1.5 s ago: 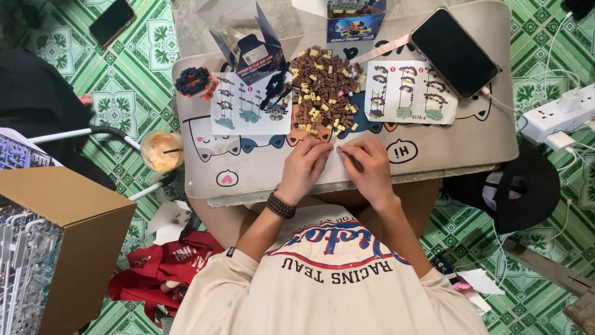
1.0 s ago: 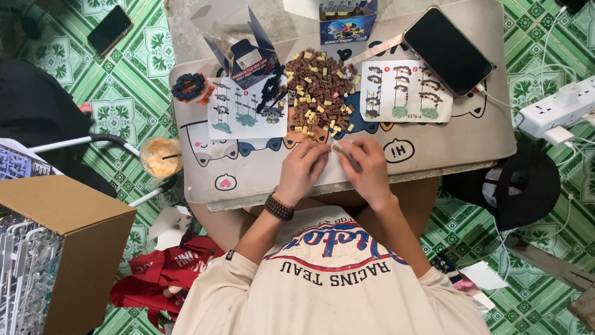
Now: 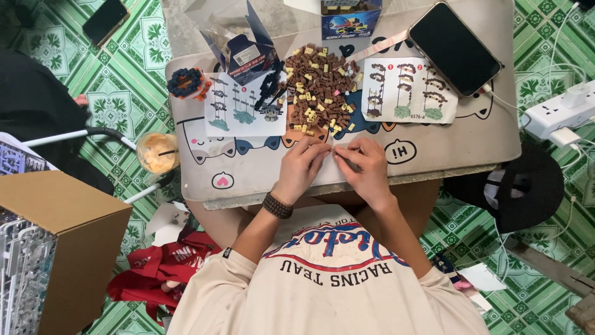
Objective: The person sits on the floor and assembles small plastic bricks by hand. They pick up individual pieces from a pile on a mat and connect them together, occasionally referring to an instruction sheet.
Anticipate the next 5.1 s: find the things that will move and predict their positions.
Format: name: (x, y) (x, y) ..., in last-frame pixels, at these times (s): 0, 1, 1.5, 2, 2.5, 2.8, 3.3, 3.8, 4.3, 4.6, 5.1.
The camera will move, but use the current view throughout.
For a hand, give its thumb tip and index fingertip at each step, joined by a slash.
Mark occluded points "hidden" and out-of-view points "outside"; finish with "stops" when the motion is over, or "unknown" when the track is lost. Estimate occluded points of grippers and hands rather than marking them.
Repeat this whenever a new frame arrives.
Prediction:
left hand: (326, 150)/(330, 148) (330, 151)/(330, 153) (318, 151)/(326, 142) (322, 124)/(322, 118) (321, 143)/(323, 140) (327, 146)/(322, 137) (329, 152)/(329, 145) (334, 155)/(333, 148) stops

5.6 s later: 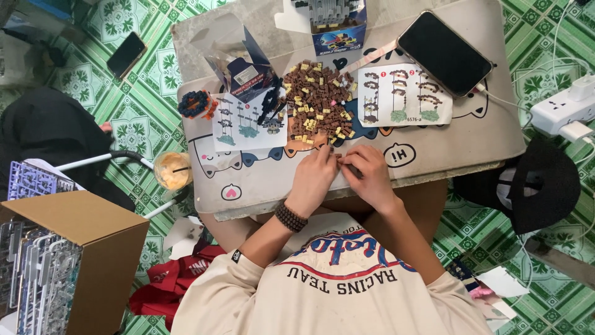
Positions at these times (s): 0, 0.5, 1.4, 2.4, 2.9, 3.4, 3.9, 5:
left hand: (331, 160)/(331, 160) (342, 160)/(341, 164) (330, 159)/(328, 165) (329, 156)/(329, 144) (329, 143)/(325, 136) (330, 140)/(328, 135) (323, 159)/(319, 160) (295, 155)/(295, 146)
right hand: (342, 162)/(341, 163) (335, 166)/(342, 171) (339, 163)/(340, 166) (341, 162)/(340, 153) stops

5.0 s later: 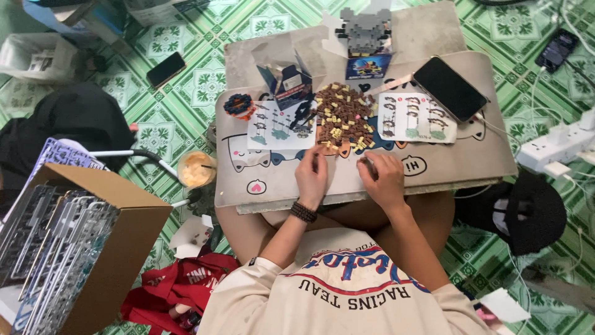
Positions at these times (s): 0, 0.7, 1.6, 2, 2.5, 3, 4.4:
small brown brick assembly: (362, 160) (358, 154) (360, 154) (357, 149) (347, 149) (346, 154) (346, 154)
left hand: (321, 157)/(323, 148) (326, 156)/(328, 145) (314, 139)/(310, 122) (313, 135)/(311, 118) (307, 129)/(306, 119) (303, 130)/(303, 124) (308, 138)/(309, 136)
right hand: (359, 164)/(364, 156) (357, 160)/(362, 150) (358, 161)/(361, 148) (357, 156)/(357, 145) (351, 153)/(346, 146) (353, 152)/(349, 148) (356, 158)/(353, 151)

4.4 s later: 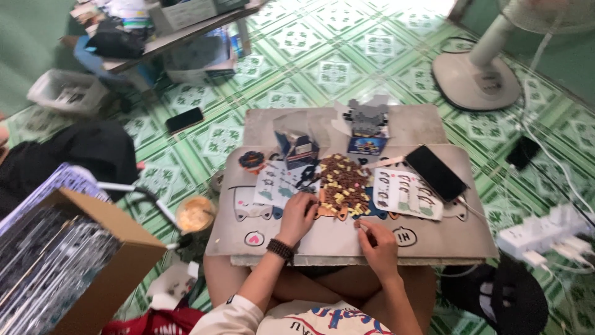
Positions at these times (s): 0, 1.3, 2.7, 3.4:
left hand: (316, 204)/(317, 202) (307, 205)/(308, 203) (310, 203)/(307, 206) (305, 207)/(305, 207)
right hand: (361, 231)/(359, 223) (351, 234)/(351, 224) stops

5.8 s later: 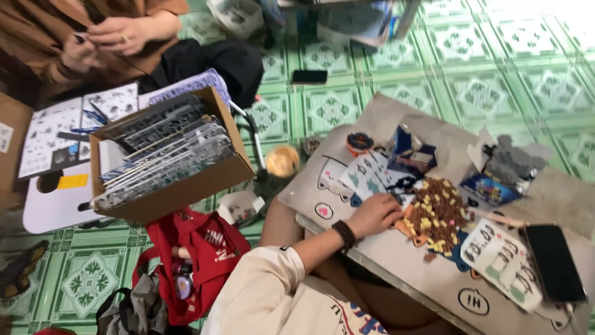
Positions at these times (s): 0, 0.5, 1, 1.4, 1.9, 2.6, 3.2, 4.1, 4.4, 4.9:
left hand: (404, 214)/(398, 213) (408, 217)/(403, 216) (412, 214)/(411, 215) (412, 212)/(412, 210) (410, 213)/(411, 211) (410, 218)/(412, 214) (410, 218)/(415, 214) (407, 215)/(414, 211) (409, 213)/(417, 208) (409, 219)/(417, 215)

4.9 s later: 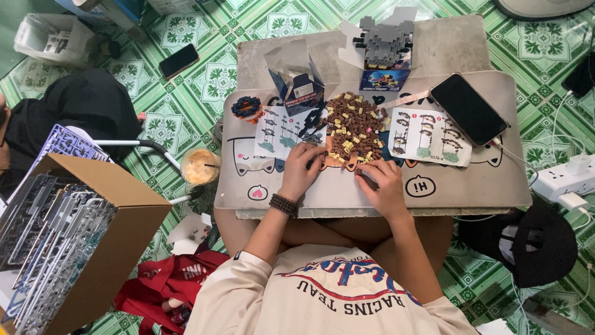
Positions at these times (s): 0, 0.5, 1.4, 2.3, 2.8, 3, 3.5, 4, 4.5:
left hand: (320, 156)/(324, 149) (326, 155)/(329, 149) (322, 141)/(329, 125) (325, 153)/(323, 137) (321, 148)/(325, 138) (321, 148)/(326, 140) (324, 152)/(327, 142) (323, 153)/(326, 139) (315, 135)/(318, 120)

